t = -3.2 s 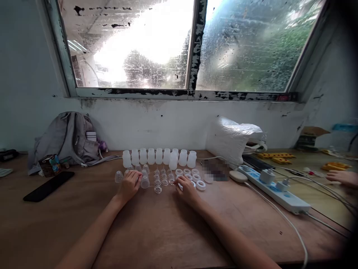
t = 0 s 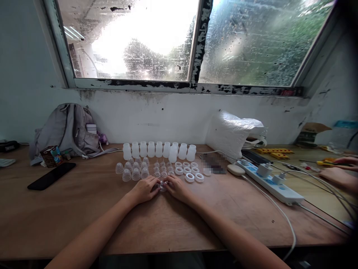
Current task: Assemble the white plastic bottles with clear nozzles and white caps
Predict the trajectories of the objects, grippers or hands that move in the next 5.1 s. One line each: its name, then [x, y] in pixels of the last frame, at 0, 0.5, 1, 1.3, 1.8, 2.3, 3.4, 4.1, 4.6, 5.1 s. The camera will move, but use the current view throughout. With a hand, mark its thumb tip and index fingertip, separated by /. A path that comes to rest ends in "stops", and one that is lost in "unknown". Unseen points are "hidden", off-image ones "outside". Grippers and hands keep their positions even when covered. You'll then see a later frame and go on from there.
white plastic bottle: [191, 153] [191, 153] [191, 153] [191, 153] [191, 153] [191, 153] [191, 153] [191, 153] [191, 153] [184, 161]
left hand: [159, 189]/[161, 185] [159, 182]/[160, 180] [162, 185]/[162, 183] [163, 186]/[163, 182] [162, 197]/[168, 185] [163, 198]/[169, 185] [162, 184]/[163, 179] [162, 189]/[166, 177] stops
right hand: [165, 184]/[163, 183] [168, 176]/[165, 177] [166, 183]/[163, 179] [167, 185]/[164, 181] [168, 187]/[169, 186] [169, 187]/[169, 185] [167, 179]/[168, 182] [167, 179]/[167, 181] [188, 157]/[194, 152] unknown

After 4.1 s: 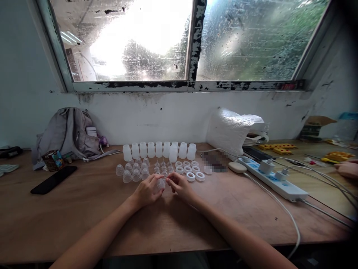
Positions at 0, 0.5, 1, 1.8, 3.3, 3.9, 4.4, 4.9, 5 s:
clear bottle nipple: [161, 183] [161, 183] [163, 183] [157, 177] [155, 178] hidden hidden [157, 165] [156, 165]
white screw ring: [161, 183] [161, 183] [163, 183] [160, 178] [158, 178] [152, 187] [152, 183] [161, 167] [161, 167]
white plastic bottle: [192, 152] [192, 152] [184, 160] [168, 177] [169, 179] [162, 190] [164, 185] [173, 174] [172, 173]
left hand: [162, 189]/[165, 177] [161, 190]/[164, 181] [163, 190]/[164, 179] [159, 179]/[158, 176] [161, 183]/[160, 173] [155, 189]/[155, 185] [153, 183]/[153, 181] [148, 175]/[149, 171] [149, 176]/[150, 171]
right hand: [167, 180]/[167, 181] [188, 156]/[194, 151] unknown

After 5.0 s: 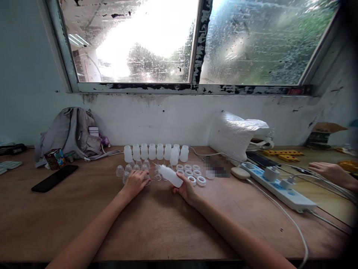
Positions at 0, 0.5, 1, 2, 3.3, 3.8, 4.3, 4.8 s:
clear bottle nipple: [157, 167] [155, 172] [152, 176] [151, 196] [164, 154] [195, 139] [195, 145] [194, 145]
white screw ring: [161, 170] [159, 174] [156, 177] [154, 196] [165, 159] [195, 143] [194, 148] [194, 148]
white plastic bottle: [172, 177] [172, 178] [171, 180] [171, 196] [173, 175] [194, 152] [192, 155] [192, 156]
clear dome cap: [146, 176] [147, 172] [153, 176] [153, 196] [165, 156] [195, 140] [195, 145] [194, 145]
left hand: [149, 178]/[150, 174] [144, 169]/[145, 164] [152, 176]/[151, 171] [153, 185]/[158, 190] [143, 168]/[147, 171] [158, 182]/[156, 181] [157, 184]/[158, 184] [156, 189]/[160, 188]
right hand: [178, 173]/[174, 174] [177, 174]/[174, 175] [176, 176]/[175, 175] [176, 191]/[177, 191] [178, 173]/[171, 174] [192, 154]/[196, 150] [191, 159]/[196, 155] [176, 173]/[174, 171]

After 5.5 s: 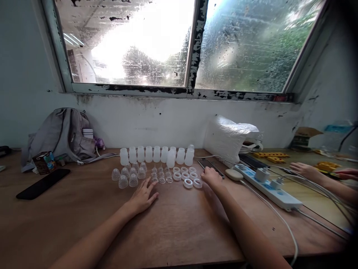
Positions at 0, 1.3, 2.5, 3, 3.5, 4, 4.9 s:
clear bottle nipple: [155, 180] [159, 191] [160, 190] [159, 188] [160, 192] [160, 191] [158, 188]
translucent screw ring: [204, 176] [169, 176] [164, 189] [163, 190] [163, 192] [164, 191] [159, 188]
left hand: [157, 194]/[158, 183] [161, 205]/[166, 195] [160, 193]/[160, 190] [156, 186]/[157, 186] [157, 193]/[159, 195] [158, 195]/[159, 196] [156, 188]/[158, 185]
right hand: [202, 174]/[203, 173] [171, 182]/[173, 171] [161, 195]/[160, 183] [162, 195]/[157, 184] [160, 199]/[156, 187] [159, 197]/[156, 184] [160, 191]/[160, 181]

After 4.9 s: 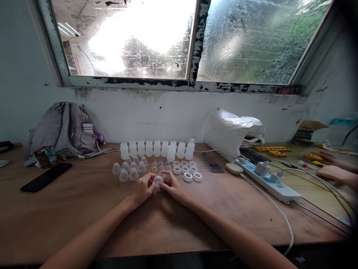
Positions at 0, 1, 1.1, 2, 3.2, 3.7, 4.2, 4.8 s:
clear bottle nipple: [158, 181] [162, 189] [162, 189] [159, 180] [161, 183] [161, 180] [161, 180] [166, 174]
translucent screw ring: [159, 181] [164, 188] [164, 188] [160, 180] [162, 183] [161, 180] [164, 180] [169, 174]
left hand: [156, 181]/[158, 178] [161, 195]/[162, 190] [162, 195]/[162, 191] [154, 181]/[158, 179] [161, 186]/[162, 183] [160, 183]/[160, 179] [160, 183]/[161, 177] [150, 171]/[152, 165]
right hand: [160, 184]/[160, 175] [165, 188]/[166, 187] [165, 188]/[165, 187] [163, 179]/[161, 173] [166, 179]/[166, 181] [165, 183]/[163, 176] [164, 187]/[162, 175] [170, 178]/[170, 168]

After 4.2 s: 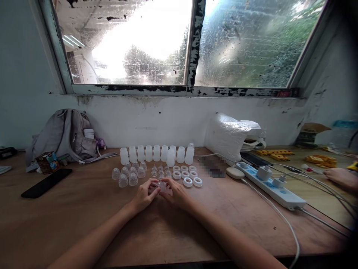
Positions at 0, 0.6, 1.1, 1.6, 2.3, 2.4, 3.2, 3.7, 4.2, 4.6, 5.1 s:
clear bottle nipple: [160, 186] [165, 179] [167, 180] [166, 178] [168, 176] [168, 176] [169, 171] [168, 172] [159, 165] [180, 187] [162, 167]
translucent screw ring: [163, 186] [169, 179] [170, 179] [168, 178] [166, 179] [166, 179] [166, 177] [164, 178] [157, 171] [176, 191] [159, 173]
white plastic bottle: [124, 156] [124, 156] [125, 156] [134, 162] [160, 189] [158, 190] [157, 192] [157, 193] [153, 185] [164, 205] [154, 186]
left hand: [159, 189]/[160, 182] [149, 176]/[151, 170] [126, 153]/[124, 150] [134, 159]/[131, 151] [165, 192]/[165, 182] [165, 191]/[165, 182] [161, 185]/[165, 185] [161, 184]/[165, 184] [155, 176]/[159, 180] [169, 195]/[171, 200] [156, 176]/[161, 182]
right hand: [163, 193]/[161, 181] [170, 184]/[169, 173] [171, 185]/[169, 175] [169, 183]/[169, 172] [169, 181]/[167, 174] [168, 181]/[165, 174] [175, 172]/[170, 179] [177, 170]/[168, 176] [176, 171]/[164, 176] [174, 174]/[163, 175] [173, 177]/[166, 173]

